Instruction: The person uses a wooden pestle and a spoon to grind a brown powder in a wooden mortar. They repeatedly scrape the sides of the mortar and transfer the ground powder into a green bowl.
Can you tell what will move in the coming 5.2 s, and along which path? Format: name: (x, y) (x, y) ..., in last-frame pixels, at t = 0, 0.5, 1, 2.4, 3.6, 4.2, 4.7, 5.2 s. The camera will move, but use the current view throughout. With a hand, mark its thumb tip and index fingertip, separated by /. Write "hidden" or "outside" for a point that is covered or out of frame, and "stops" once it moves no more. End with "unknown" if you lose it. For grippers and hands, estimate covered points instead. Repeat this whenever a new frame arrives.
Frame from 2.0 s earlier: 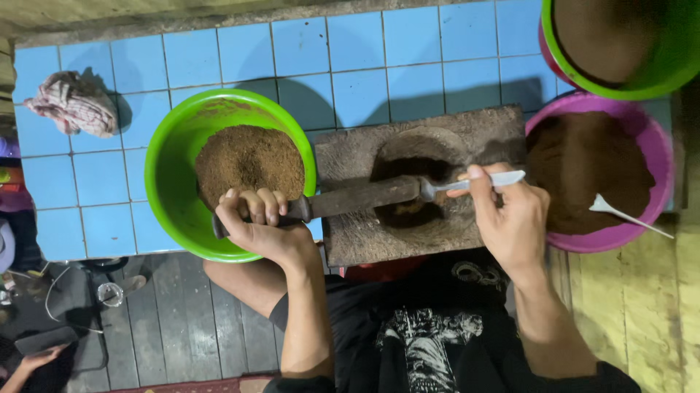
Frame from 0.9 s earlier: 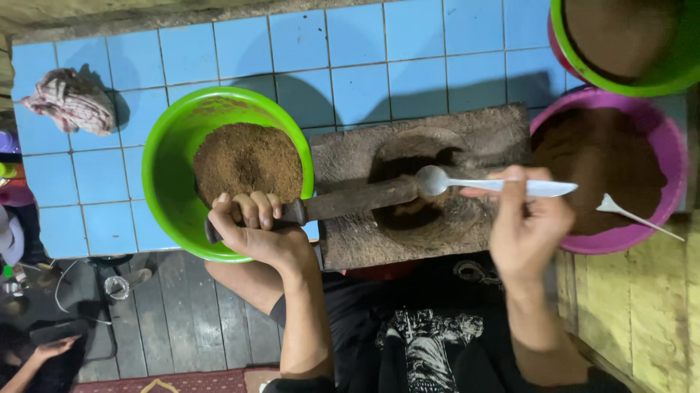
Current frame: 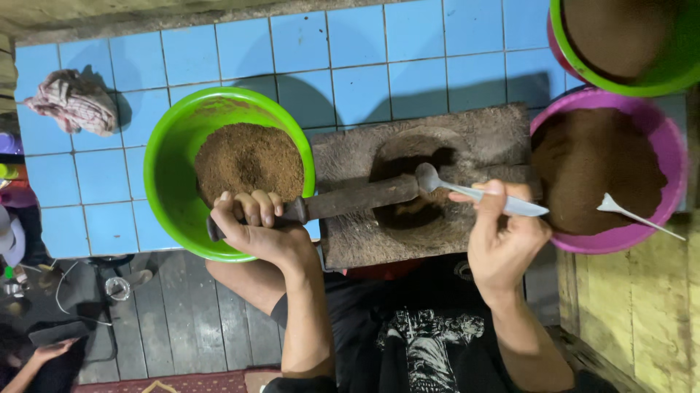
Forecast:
metal spoon: (478, 194) (480, 196) (499, 198) (459, 210) (468, 223) (452, 224) (469, 220) (455, 213)
left hand: (226, 193)/(241, 224) (221, 193)/(238, 218) (225, 190)/(229, 209) (227, 191)/(230, 206) (227, 195)/(225, 214) (228, 192)/(229, 204) stops
right hand: (501, 185)/(479, 193) (499, 187)/(478, 192) (529, 208)/(515, 202) (470, 233)/(460, 211) (478, 232)/(469, 216) (454, 227)/(446, 214) (483, 225)/(469, 221) (466, 220)/(453, 217)

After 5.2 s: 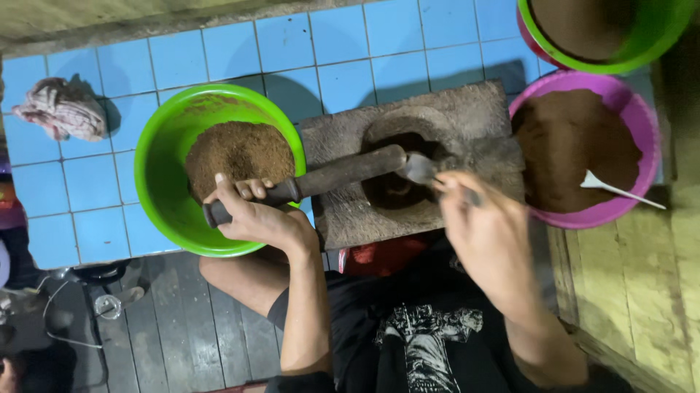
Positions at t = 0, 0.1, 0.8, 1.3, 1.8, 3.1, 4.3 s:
dark wooden pestle: (308, 184) (307, 184) (308, 184) (308, 184) (305, 168) (311, 188) (314, 187)
metal spoon: (443, 181) (456, 184) (437, 172) (436, 164) (478, 154) (438, 177) (429, 175)
left hand: (219, 175)/(219, 189) (220, 175)/(220, 189) (219, 175)/(224, 192) (215, 179)/(227, 200) (205, 159)/(229, 183) (227, 195)/(246, 217) (229, 192)/(247, 215)
right hand: (454, 186)/(440, 186) (472, 188)/(457, 184) (447, 180)/(437, 182) (446, 168)/(436, 160) (500, 154)/(482, 156) (452, 196)/(447, 177) (429, 189)/(427, 167)

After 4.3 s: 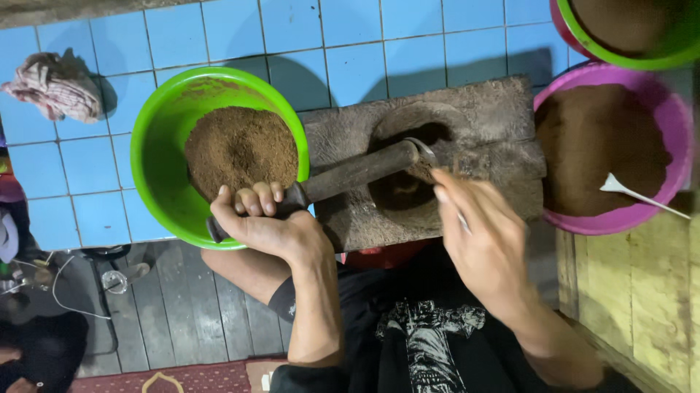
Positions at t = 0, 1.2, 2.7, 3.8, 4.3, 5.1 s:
metal spoon: (441, 183) (486, 176) (483, 193) (485, 177) (487, 180) (477, 168)
right hand: (440, 198)/(439, 175) (501, 175)/(487, 173) (506, 196)/(489, 195) (503, 178)/(492, 172) (508, 178)/(490, 178) (490, 173)/(478, 159)

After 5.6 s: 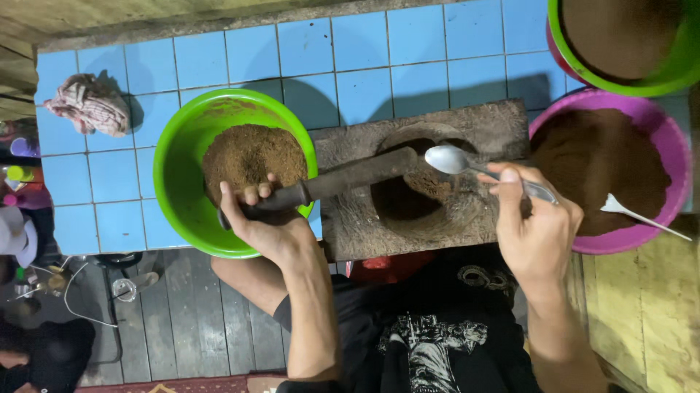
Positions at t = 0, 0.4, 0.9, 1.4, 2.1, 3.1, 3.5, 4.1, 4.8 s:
dark wooden pestle: (320, 187) (319, 191) (323, 207) (322, 205) (323, 206) (322, 210) (323, 212) (323, 211) (333, 193)
metal spoon: (490, 174) (498, 184) (488, 206) (475, 202) (481, 191) (485, 171) (453, 179) (467, 160) (467, 160)
left hand: (226, 189)/(239, 205) (216, 179)/(234, 210) (226, 196)/(238, 221) (228, 192)/(247, 222) (228, 192)/(250, 223) (222, 242)/(255, 252) (220, 253)/(256, 251) (241, 231)/(252, 241) (291, 236)/(278, 209)
right hand: (509, 174)/(492, 172) (520, 181)/(501, 181) (497, 225)/(492, 207) (486, 222)/(479, 206) (496, 189)/(478, 195) (484, 177)/(478, 162) (447, 191)/(437, 178) (428, 189)/(444, 150) (406, 183)/(390, 149)

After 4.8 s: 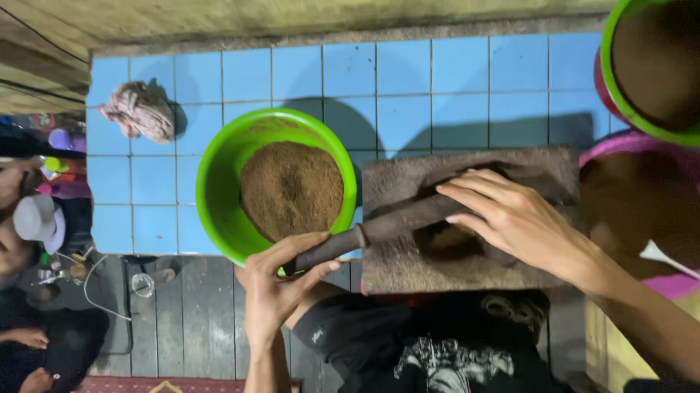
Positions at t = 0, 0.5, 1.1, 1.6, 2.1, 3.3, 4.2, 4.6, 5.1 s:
dark wooden pestle: (382, 228) (469, 134) (464, 88) stops
metal spoon: (518, 206) (518, 206) (518, 206) (518, 206) (518, 206) (518, 206) (518, 206) (518, 206) (478, 153)
wooden block mortar: (470, 221) (470, 221) (470, 221) (470, 221) (470, 221) (476, 217) (495, 213) (493, 211) (500, 216)
left hand: (338, 268)/(326, 240) (409, 158)/(403, 126) (409, 105)/(412, 83) (407, 113)/(410, 92) (437, 71)/(426, 57) (448, 169)/(422, 167) (451, 228)/(418, 176) (458, 176)/(432, 125) (447, 146)/(411, 100)
right hand: (453, 222)/(440, 188) (535, 155)/(539, 118) (519, 97)/(516, 80) (514, 99)/(513, 83) (542, 94)/(553, 58) (582, 218)/(604, 190) (529, 117)/(522, 75) (537, 211)/(563, 159) (479, 157)/(476, 145)

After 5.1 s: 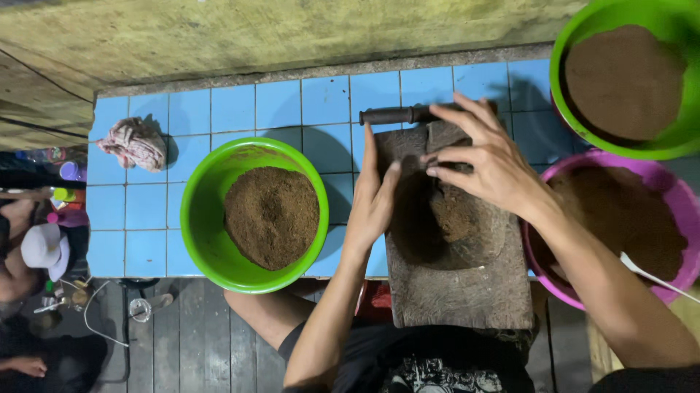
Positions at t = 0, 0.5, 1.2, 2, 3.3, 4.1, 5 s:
metal spoon: (430, 169) (484, 190) (449, 211) (449, 215) (460, 211) (497, 195) (475, 189)
left hand: (396, 164)/(365, 124) (405, 147)/(390, 111) (404, 146)/(396, 113) (402, 146)/(396, 114) (400, 143)/(400, 116) stops
right hand: (433, 173)/(429, 163) (511, 227)/(495, 201) (485, 252)/(457, 232) (497, 247)/(457, 243) (483, 249)/(464, 230) (508, 240)/(502, 221) (489, 205)/(478, 202)

